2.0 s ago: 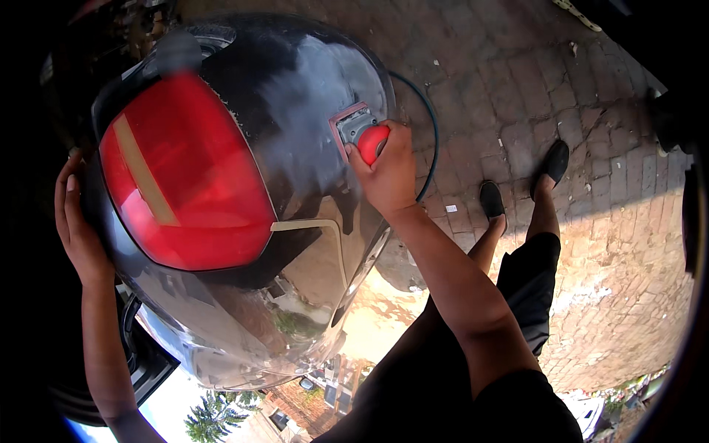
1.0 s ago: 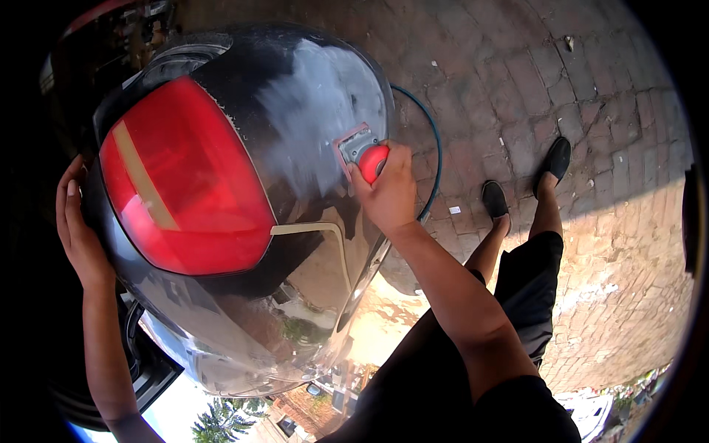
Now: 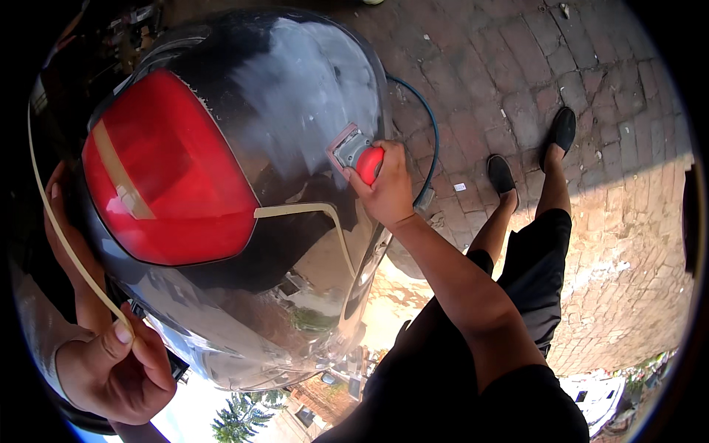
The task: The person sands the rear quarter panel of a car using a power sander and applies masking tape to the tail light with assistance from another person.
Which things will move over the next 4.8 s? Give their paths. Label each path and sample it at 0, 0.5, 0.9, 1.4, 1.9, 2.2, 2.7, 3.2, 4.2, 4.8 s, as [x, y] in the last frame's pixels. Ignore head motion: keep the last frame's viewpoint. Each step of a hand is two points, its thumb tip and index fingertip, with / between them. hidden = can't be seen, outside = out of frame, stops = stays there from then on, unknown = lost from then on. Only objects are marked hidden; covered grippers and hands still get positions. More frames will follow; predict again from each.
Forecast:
red and grey pneumatic sander: [358, 156] [353, 147] [361, 118] [373, 128] [369, 113] [375, 142] [381, 129] [382, 119] [384, 155] [386, 114]
left hand: [53, 191]/[63, 161] [60, 187]/[67, 163] [81, 192]/[65, 169] [67, 188]/[63, 169] [60, 196]/[69, 172] [59, 194]/[64, 171] [61, 192]/[71, 173] [229, 241]/[247, 221] [220, 237]/[246, 219] [200, 209]/[221, 187]
right hand: [351, 172]/[378, 144] [349, 169]/[376, 140] [352, 128]/[383, 105] [367, 134]/[392, 114] [363, 124]/[390, 98] [368, 154]/[392, 129] [376, 132]/[396, 117] [373, 117]/[394, 102] [378, 160]/[397, 146] [384, 112]/[401, 105]

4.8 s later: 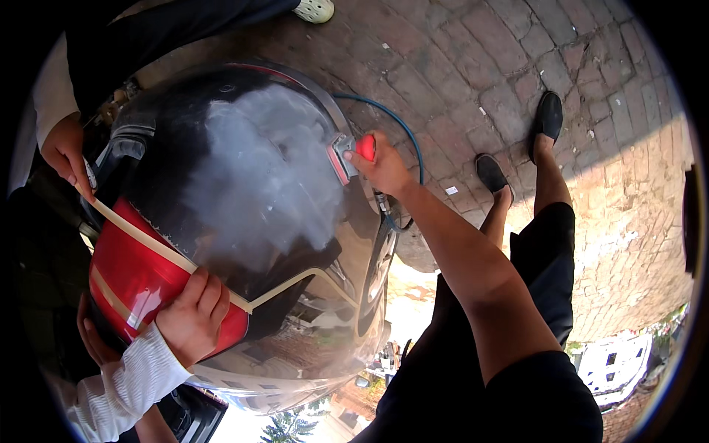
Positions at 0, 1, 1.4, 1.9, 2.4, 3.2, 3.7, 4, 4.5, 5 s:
red and grey pneumatic sander: [351, 154] [346, 144] [350, 161] [354, 151] [353, 157] [350, 162] [347, 159] [354, 190] [342, 191] [336, 177]
left hand: [199, 305]/[210, 283] [190, 304]/[196, 283] [177, 282]/[178, 264] [167, 269]/[170, 257] [156, 260]/[158, 249] [138, 249]/[141, 236] [102, 334]/[85, 329] [96, 321]/[82, 307] [83, 323]/[84, 294] [82, 323]/[83, 296]
right hand: [347, 156]/[366, 139] [344, 146]/[363, 133] [347, 160]/[367, 146] [351, 155]/[369, 139] [350, 164]/[367, 148] [344, 173]/[363, 152] [341, 167]/[362, 146] [350, 196]/[368, 173] [336, 198]/[358, 171] [330, 189]/[354, 160]

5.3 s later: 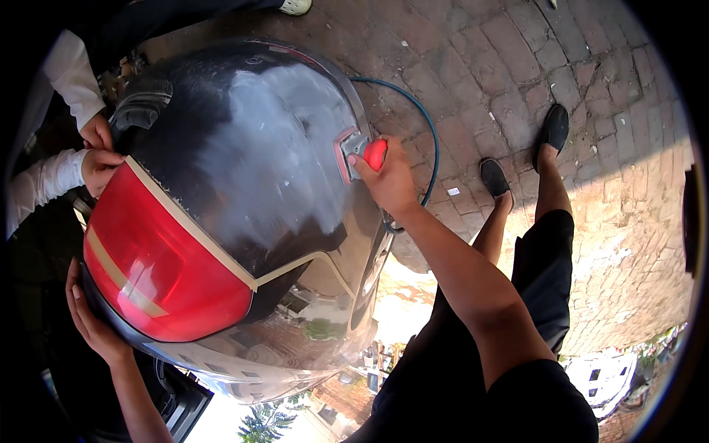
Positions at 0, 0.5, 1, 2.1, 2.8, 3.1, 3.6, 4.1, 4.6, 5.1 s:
red and grey pneumatic sander: [361, 153] [334, 192] [313, 170] [334, 144] [324, 153] [343, 196] [328, 189] [327, 190] [339, 178] [456, 186]
left hand: [70, 290]/[74, 260] [75, 288]/[78, 261] [74, 280]/[73, 256] [74, 274]/[71, 254] [73, 277]/[71, 257] [74, 275]/[72, 255] [72, 274]/[71, 252] [70, 276]/[68, 253] [72, 277]/[70, 253] [76, 291]/[60, 276]
right hand: [353, 156]/[379, 140] [333, 200]/[359, 168] [303, 180]/[338, 147] [314, 155]/[354, 133] [314, 158]/[351, 136] [334, 207]/[366, 178] [321, 202]/[348, 170] [321, 197]/[349, 170] [334, 185]/[362, 160] [520, 179]/[441, 154]

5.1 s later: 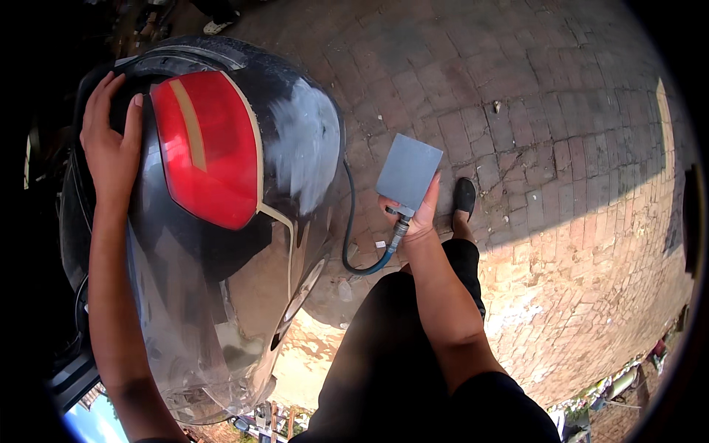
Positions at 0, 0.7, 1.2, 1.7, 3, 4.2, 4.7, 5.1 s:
red and grey pneumatic sander: [409, 176] [442, 199] [429, 189] [423, 191] [401, 200] [342, 169] [320, 159] [323, 158]
left hand: [138, 99]/[128, 80] [416, 194]/[418, 164] [395, 186]/[398, 182] [377, 172]/[385, 173] [369, 202]/[375, 193] [187, 255]/[138, 202] [144, 224]/[113, 167] unknown
right hand: [443, 176]/[405, 157] [463, 194]/[433, 172] [423, 209]/[442, 173] [416, 205]/[438, 180] [391, 213]/[421, 186] [338, 174]/[361, 160] [314, 162]/[335, 157] [316, 159]/[338, 154]

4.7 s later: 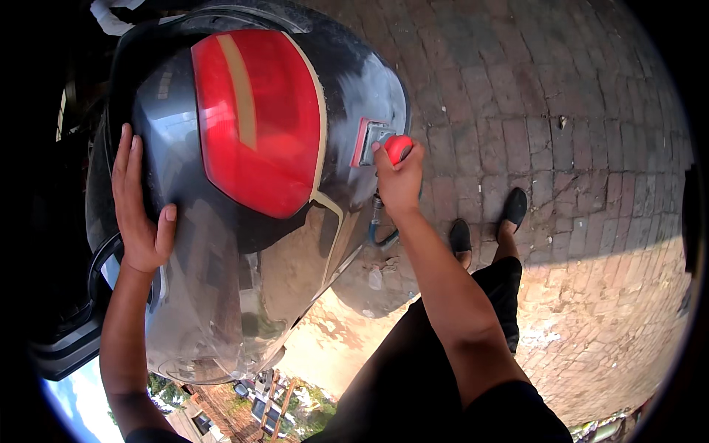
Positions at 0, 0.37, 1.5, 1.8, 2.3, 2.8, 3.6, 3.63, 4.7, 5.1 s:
red and grey pneumatic sander: [383, 145] [388, 145] [380, 145] [382, 139] [382, 116] [398, 94] [394, 86] [398, 89] [391, 89] [395, 111]
right hand: [377, 148]/[400, 146] [380, 146]/[404, 143] [369, 147]/[395, 142] [372, 139]/[399, 135] [378, 116]/[407, 112] [389, 95]/[421, 88] [389, 90]/[420, 80] [389, 90]/[421, 81] [386, 93]/[418, 81] [391, 116]/[419, 100]

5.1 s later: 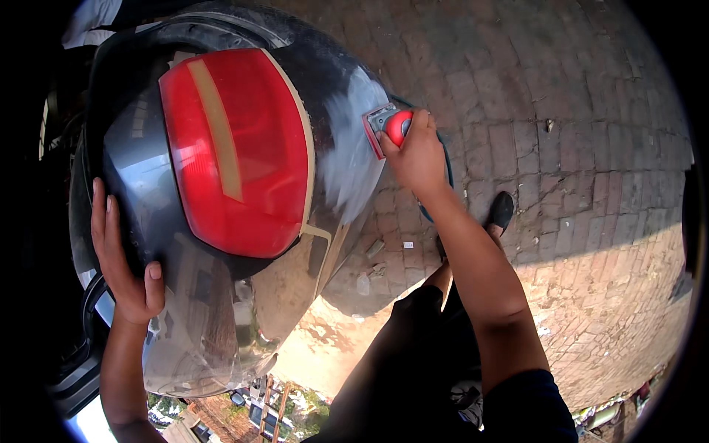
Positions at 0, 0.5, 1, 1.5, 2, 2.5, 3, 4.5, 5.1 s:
red and grey pneumatic sander: [387, 128] [388, 139] [385, 171] [387, 150] [379, 163] [379, 165] [378, 167] [367, 188] [376, 175]
right hand: [382, 134]/[411, 116] [384, 141]/[410, 121] [379, 175]/[408, 156] [381, 154]/[409, 139] [371, 167]/[403, 159] [369, 168]/[402, 160] [369, 168]/[402, 159] [360, 189]/[390, 181] [364, 178]/[394, 170]

